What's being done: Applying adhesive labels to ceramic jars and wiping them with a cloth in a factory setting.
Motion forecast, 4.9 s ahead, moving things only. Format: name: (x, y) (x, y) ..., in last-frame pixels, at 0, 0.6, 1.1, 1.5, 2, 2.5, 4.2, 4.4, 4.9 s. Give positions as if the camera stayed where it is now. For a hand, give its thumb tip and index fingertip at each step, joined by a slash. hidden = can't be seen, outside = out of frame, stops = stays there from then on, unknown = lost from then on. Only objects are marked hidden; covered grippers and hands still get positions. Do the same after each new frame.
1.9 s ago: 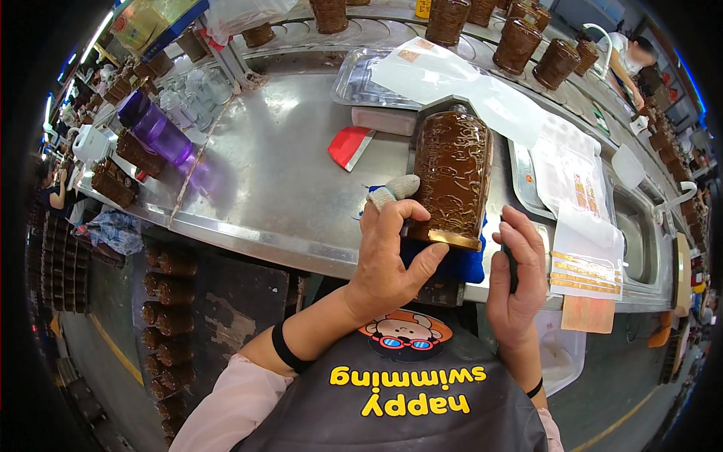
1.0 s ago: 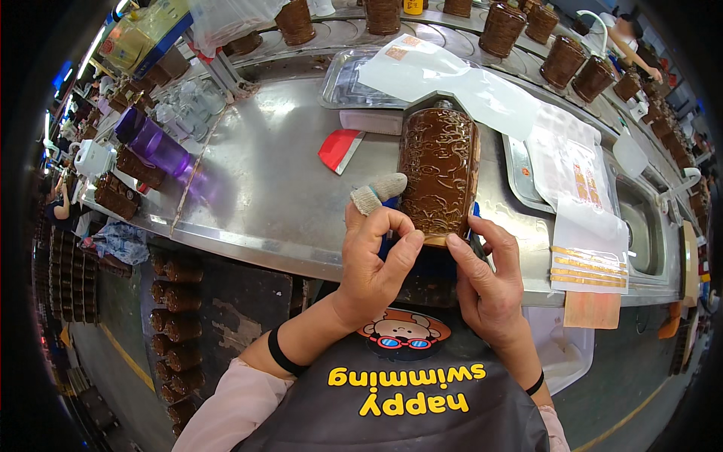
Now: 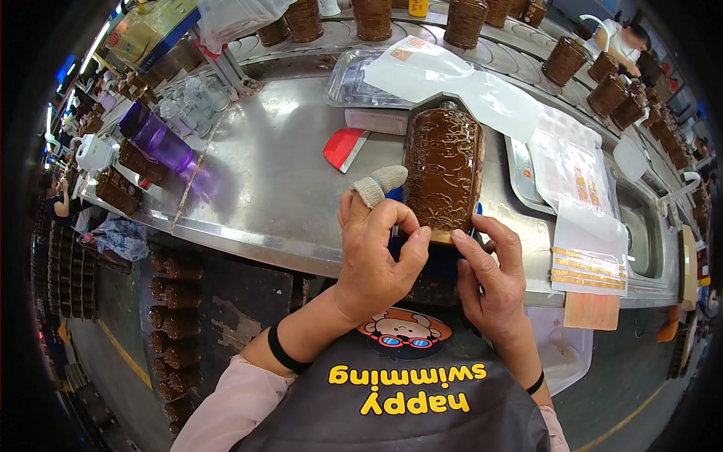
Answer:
green scraper with black grip: (480, 242) hidden hidden hidden hidden hidden hidden hidden (502, 262)
left hand: (421, 232)/(409, 231) (404, 227)/(396, 222) (415, 242)/(401, 222) (415, 229)/(405, 220) (414, 225)/(404, 209) (436, 235)/(409, 194) (416, 225)/(403, 191) (424, 255)/(418, 224) (404, 267)/(412, 266)
right hand: (467, 266)/(456, 235) (471, 261)/(459, 233) (472, 260)/(460, 231) (473, 260)/(460, 232) (468, 264)/(465, 228) (467, 266)/(464, 229) (469, 269)/(461, 241) (468, 268)/(460, 240) (488, 259)/(497, 231)

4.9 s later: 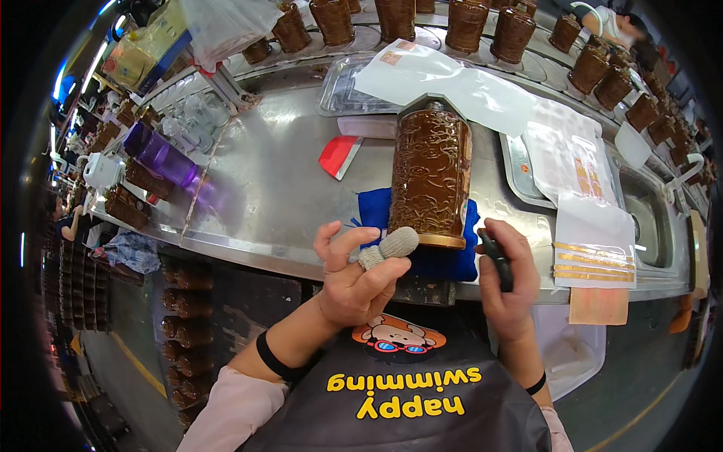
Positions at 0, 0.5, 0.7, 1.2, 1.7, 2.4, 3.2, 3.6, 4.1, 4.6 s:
green scraper with black grip: (497, 260) (499, 265) (491, 254) (469, 270) (443, 254) (490, 266) (488, 263) (484, 263) (482, 263) (474, 261)
gold label strip: (436, 241) (436, 241) (436, 241) (436, 241) (416, 238) (442, 242) (440, 242) stops
left hand: (398, 269)/(404, 268) (406, 265)/(416, 268) (395, 262)/(403, 262) (386, 264)/(397, 266) (400, 243)/(394, 204) (424, 251)/(418, 187) (424, 250)/(416, 185) (424, 248)/(415, 187) (421, 245)/(417, 186) (422, 242)/(418, 185)
right hand: (484, 258)/(490, 229) (494, 257)/(500, 241) (485, 245)/(490, 234) (455, 281)/(463, 261) (442, 278)/(442, 258) (478, 259)/(489, 243) (481, 254)/(484, 243) (477, 254)/(481, 241) (475, 255)/(479, 242) (471, 246)/(469, 225)

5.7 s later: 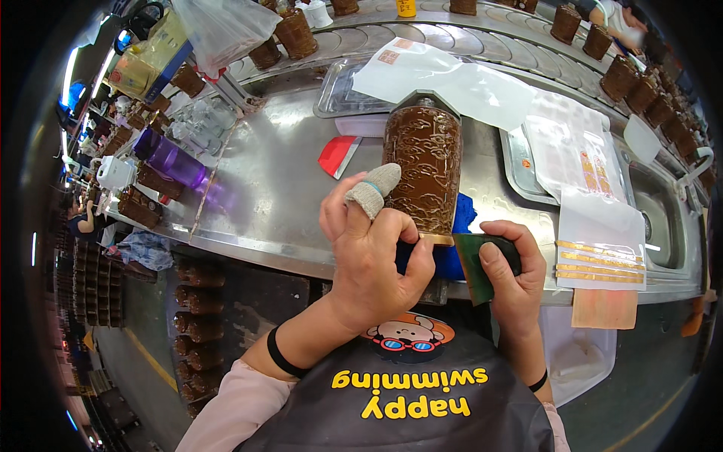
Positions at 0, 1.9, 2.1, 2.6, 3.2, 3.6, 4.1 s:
left hand: (422, 242)/(406, 237) (412, 241)/(391, 212) (414, 234)/(392, 204) (410, 232)/(388, 196) (395, 259)/(407, 263) (385, 259)/(395, 260) (392, 247)/(395, 238)
right hand: (482, 249)/(483, 232) (460, 273)/(441, 240) (460, 274)/(441, 241) (459, 265)/(450, 230) (460, 265)/(459, 223) stops

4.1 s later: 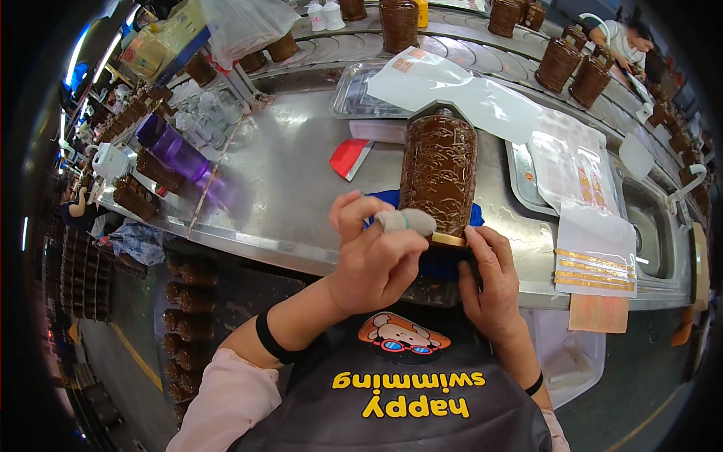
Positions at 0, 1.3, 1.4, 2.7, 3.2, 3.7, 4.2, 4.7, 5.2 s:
green scraper with black grip: hidden hidden hidden (476, 267) (475, 266) (474, 266) (474, 266) (497, 260) (479, 254)
left hand: (409, 249)/(416, 240) (389, 237)/(391, 214) (386, 239)/(387, 216) (408, 260)/(409, 231) (425, 273)/(427, 227) (406, 267)/(403, 229) (415, 258)/(429, 235) (416, 257)/(420, 232) (419, 260)/(426, 234)
right hand: (467, 265)/(468, 228) (467, 269)/(470, 233) (467, 269)/(470, 233) (468, 266)/(470, 227) (468, 264)/(470, 227) (466, 265)/(470, 227) (466, 265)/(470, 227) (503, 241)/(501, 218) (476, 229)/(472, 220)

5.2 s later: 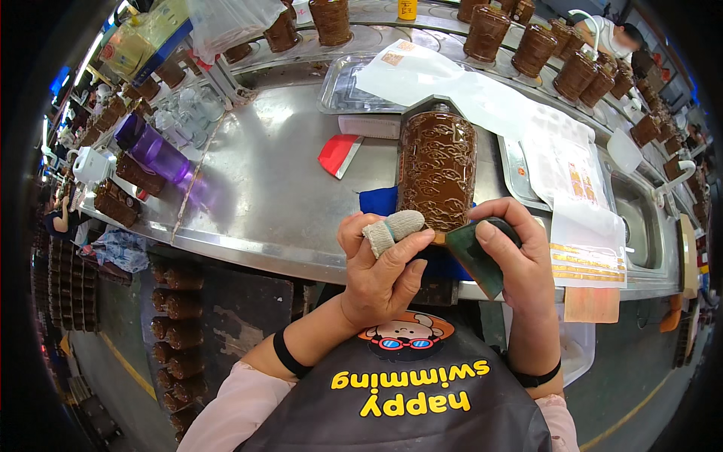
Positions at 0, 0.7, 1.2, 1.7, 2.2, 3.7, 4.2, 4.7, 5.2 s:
green scraper with black grip: (481, 253) (479, 257) (477, 257) (478, 258) (485, 258) (464, 249) (477, 246) (474, 247) (482, 251)
left hand: (419, 261)/(426, 234) (416, 271)/(427, 244) (414, 265)/(424, 242) (415, 266)/(425, 233) (411, 271)/(430, 255) (408, 270)/(420, 269) (412, 248)/(418, 203) (434, 240)/(429, 191) (432, 242)/(416, 190)
right hand: (478, 228)/(473, 218) (480, 233)/(475, 224) (478, 232)/(473, 223) (479, 234)/(474, 224) (491, 236)/(485, 227) (465, 232)/(467, 205) (472, 229)/(477, 210) (472, 230)/(478, 213) (481, 233)/(487, 219)

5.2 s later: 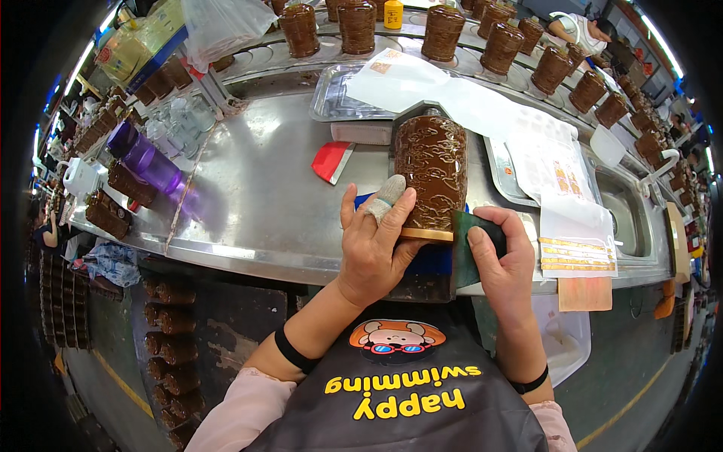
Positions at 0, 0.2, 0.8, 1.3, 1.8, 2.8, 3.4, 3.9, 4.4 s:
green scraper with black grip: (477, 246) (484, 257) (472, 269) (470, 269) (473, 261) (474, 254) (461, 250) (477, 246) (473, 245)
gold label strip: (428, 235) (430, 236) (433, 235) (432, 235) (425, 234) (426, 234) (407, 233) (428, 236) (432, 235)
left hand: (428, 241)/(411, 191) (426, 241)/(414, 191) (429, 243)/(422, 191) (428, 244)/(422, 192) (433, 244)/(429, 201) (426, 248)/(428, 206) (415, 236)/(421, 202) (437, 238)/(424, 185) (418, 241)/(415, 186)
right hand: (474, 230)/(480, 216) (479, 240)/(486, 224) (468, 258)/(472, 239) (467, 258)/(471, 240) (470, 247)/(472, 228) (470, 240)/(474, 222) (456, 236)/(461, 219) (475, 226)/(478, 214) (471, 226)/(473, 215)

